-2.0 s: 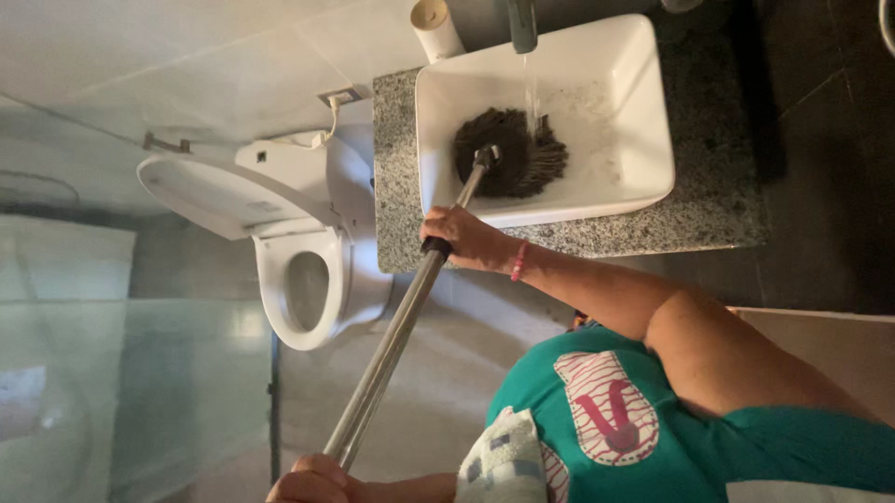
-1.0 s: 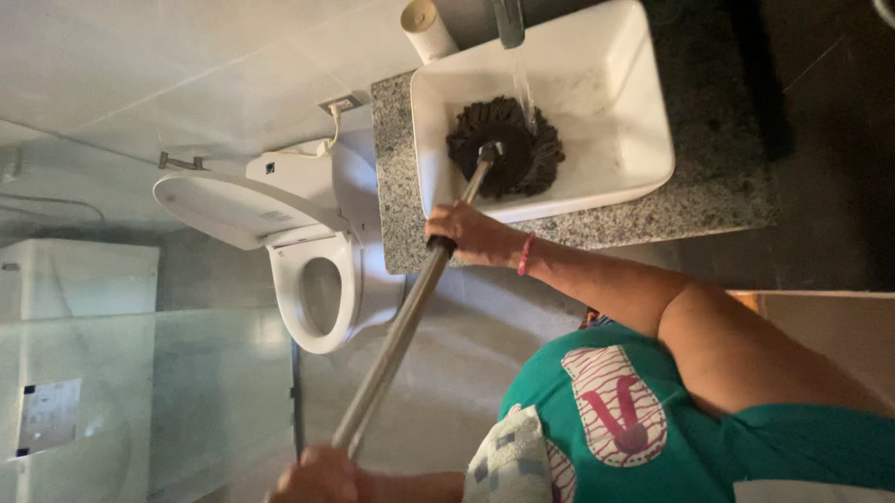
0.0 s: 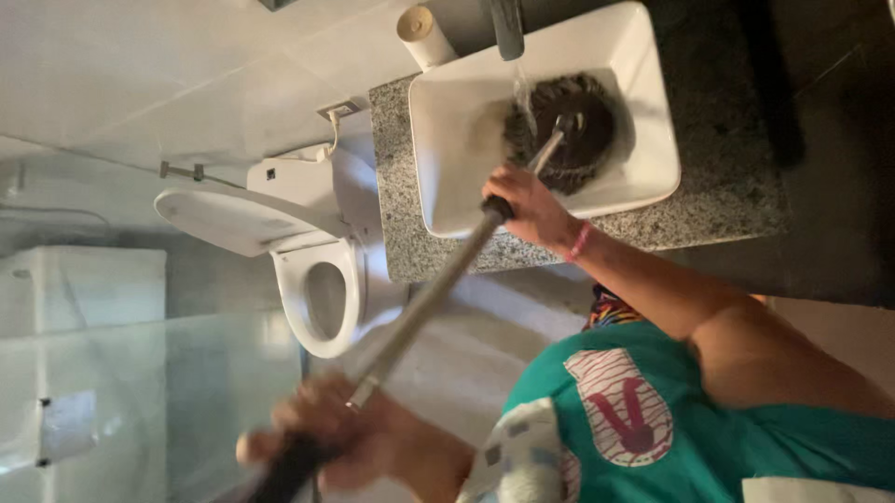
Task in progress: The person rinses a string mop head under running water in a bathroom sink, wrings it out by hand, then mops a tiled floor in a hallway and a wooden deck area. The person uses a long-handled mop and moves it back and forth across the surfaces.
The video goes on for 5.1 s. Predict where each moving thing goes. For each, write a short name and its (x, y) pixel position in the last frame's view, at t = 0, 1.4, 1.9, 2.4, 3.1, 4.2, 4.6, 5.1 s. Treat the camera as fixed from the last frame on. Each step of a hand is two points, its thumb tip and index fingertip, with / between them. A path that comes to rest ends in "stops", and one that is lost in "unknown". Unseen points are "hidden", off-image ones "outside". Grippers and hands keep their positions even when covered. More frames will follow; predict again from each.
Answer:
long-handled string mop: (495, 211) (531, 106) (590, 107) (588, 111) (545, 85) (571, 116) (517, 108) (579, 99)
left hand: (357, 456)/(306, 442) (578, 103)/(535, 51) (635, 114)/(605, 85) (616, 112)/(591, 88) (572, 98)/(553, 65) (559, 136)/(554, 118) (530, 119)/(532, 112) (583, 113)/(586, 92)
right hand: (488, 213)/(490, 205) (652, 17)/outside (730, 5)/outside outside outside outside/(744, 58) (605, 1)/(606, 44) (724, 17)/(703, 67)

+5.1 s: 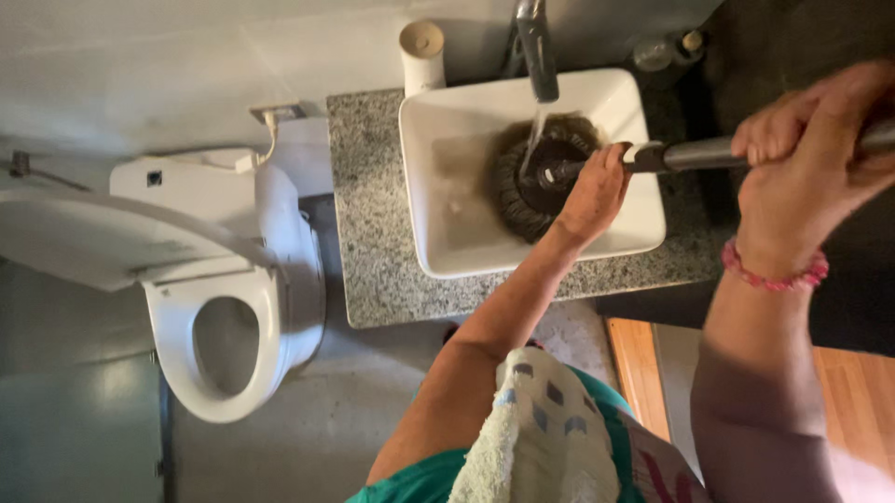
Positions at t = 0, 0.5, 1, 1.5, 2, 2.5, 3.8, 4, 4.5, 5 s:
long-handled string mop: (647, 156) (655, 157) (637, 179) (658, 175) (613, 173) (667, 157) (660, 169) (684, 190) (649, 185) (637, 172)
left hand: (632, 167)/(633, 148) (627, 164)/(629, 143) (607, 184)/(605, 168) (625, 178)/(633, 162) (575, 184)/(581, 165) (631, 167)/(641, 151) (629, 178)/(632, 160) (645, 186)/(648, 165) (607, 196)/(606, 174) (597, 185)/(598, 163)
right hand: (852, 117)/(812, 153) (881, 124)/(830, 159) (868, 148)/(807, 196) (885, 154)/(820, 203) (851, 125)/(789, 189) (875, 146)/(821, 186) (858, 169)/(805, 199) (873, 178)/(815, 207) (878, 165)/(815, 198) (874, 157)/(806, 193)

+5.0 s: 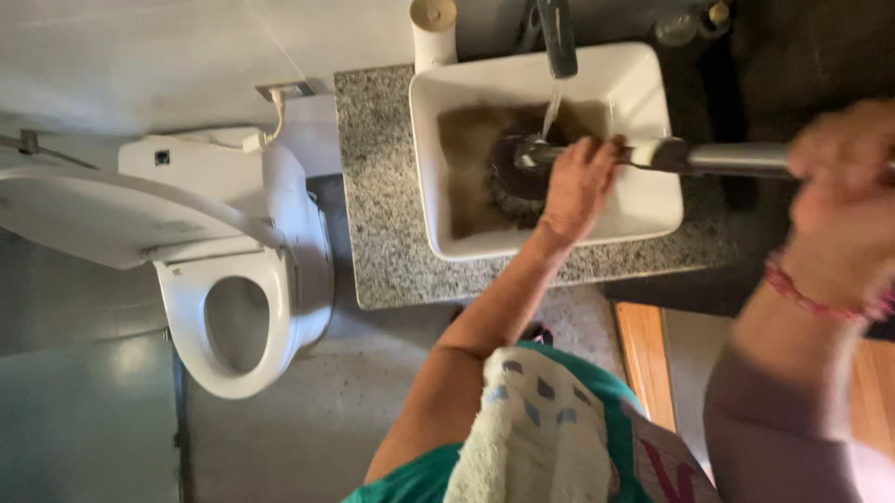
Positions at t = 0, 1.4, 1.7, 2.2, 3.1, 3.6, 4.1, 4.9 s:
long-handled string mop: (661, 155) (659, 182) (666, 189) (691, 149) (681, 110) (714, 173) (729, 281) (698, 235)
left hand: (617, 168)/(619, 145) (633, 177)/(640, 158) (618, 181)/(626, 167) (640, 160)/(648, 134) (551, 187)/(550, 162) (523, 184)/(509, 182) (536, 142)/(513, 147) (518, 128)/(522, 116)
right hand: outside/(845, 178) (823, 159)/(793, 192) (894, 166)/(828, 219) (834, 149)/(793, 179) (831, 24)/(823, 47) outside/(868, 143) outside/(892, 393) (884, 312)/(832, 301)

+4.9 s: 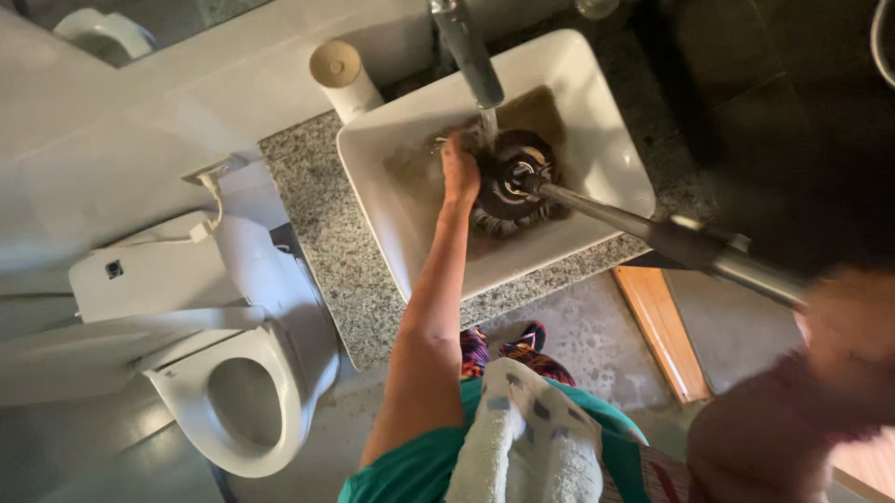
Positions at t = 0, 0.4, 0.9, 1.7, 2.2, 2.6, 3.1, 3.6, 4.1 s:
long-handled string mop: (674, 240) (679, 237) (728, 279) (716, 267) (690, 304) (686, 271) (696, 270) (689, 285) (673, 285)
left hand: (464, 152)/(464, 137) (459, 159)/(477, 167) (493, 121)/(502, 122) (464, 116)/(474, 112) (489, 135)/(503, 137) (457, 146)/(461, 138) (445, 129)/(462, 131) (485, 149)/(493, 163) (471, 135)/(485, 146)
right hand: (889, 322)/(831, 312) outside/(841, 295) outside outside/(871, 375) outside/(864, 402) outside/(862, 380) outside/(857, 386) outside/(857, 383) outside/(857, 372)

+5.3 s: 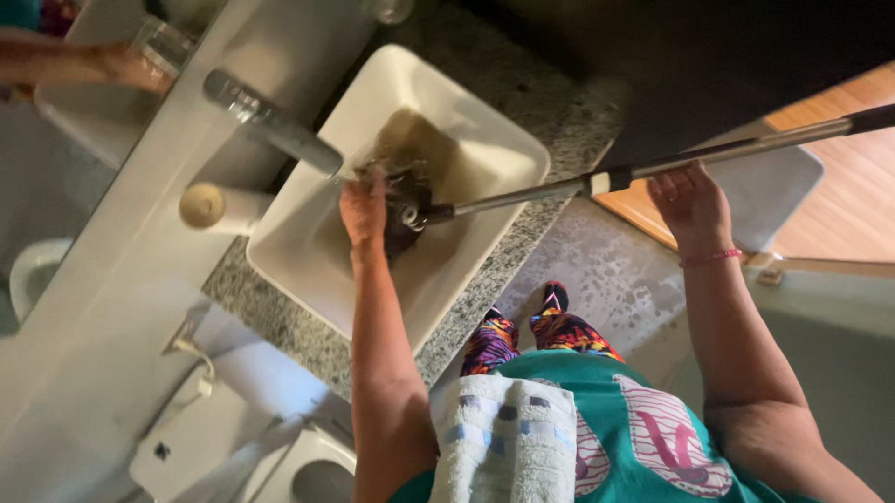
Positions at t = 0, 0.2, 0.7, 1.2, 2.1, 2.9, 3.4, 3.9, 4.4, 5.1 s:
long-handled string mop: (601, 182) (591, 181) (585, 178) (568, 181) (561, 177) (566, 173) (460, 187) (436, 185) (437, 176) (455, 190)
left hand: (375, 171)/(364, 176) (376, 172)/(365, 173) (361, 177)/(352, 178) (354, 197)/(341, 183) (345, 204)/(328, 192) (347, 217)/(374, 198) (340, 195)/(353, 181) (335, 177)/(351, 164) (360, 223)/(388, 203) (350, 203)/(359, 181)
right hand: (701, 159)/(685, 158) (691, 146)/(670, 149) (584, 195)/(612, 183) (411, 238)/(428, 214) (359, 185)/(366, 183) (361, 160)/(359, 149) (353, 173)/(362, 175) (342, 168)/(353, 159) (351, 147)/(361, 149) (349, 151)/(352, 157)

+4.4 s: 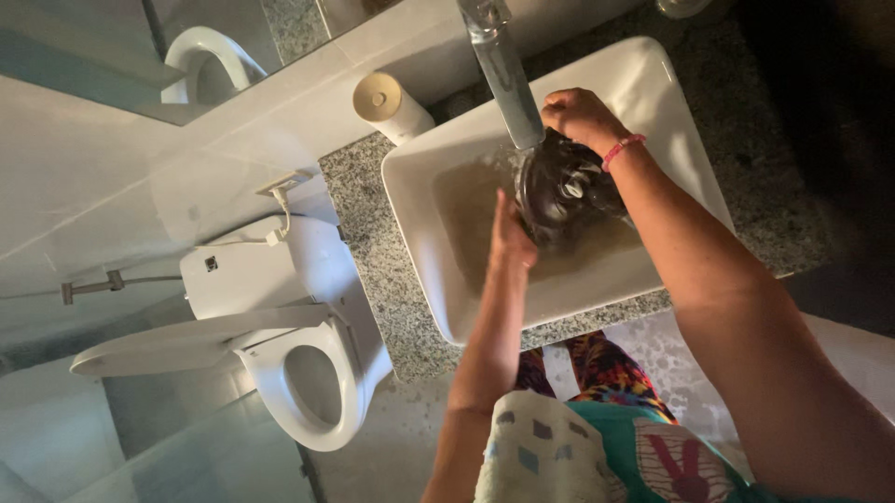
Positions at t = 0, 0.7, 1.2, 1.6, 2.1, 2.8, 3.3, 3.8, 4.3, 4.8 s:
long-handled string mop: (604, 196) (618, 226) (613, 228) (604, 235) (593, 219) (579, 229) (594, 243) (644, 244) (653, 270) (654, 286)
chrome faucet lever: (484, 14) (484, 14) (484, 14) (484, 14) (482, 26) (497, 42) stops
left hand: (500, 191)/(534, 187) (512, 173)/(531, 155) (503, 170)/(526, 158) (511, 176)/(518, 164) (517, 164)/(524, 153) (495, 185)/(510, 180) (502, 208)/(522, 203) (554, 218)/(572, 218) (564, 213)/(582, 214) (560, 210)/(577, 207)
right hand: (546, 118)/(552, 124) (543, 121)/(539, 126) (527, 139)/(535, 145) (524, 137)/(525, 131) (493, 90)/(492, 23) (570, 238)/(592, 195) (580, 258)/(588, 209) (630, 261)/(644, 219) (637, 294)/(671, 240) (726, 237)/(715, 218)

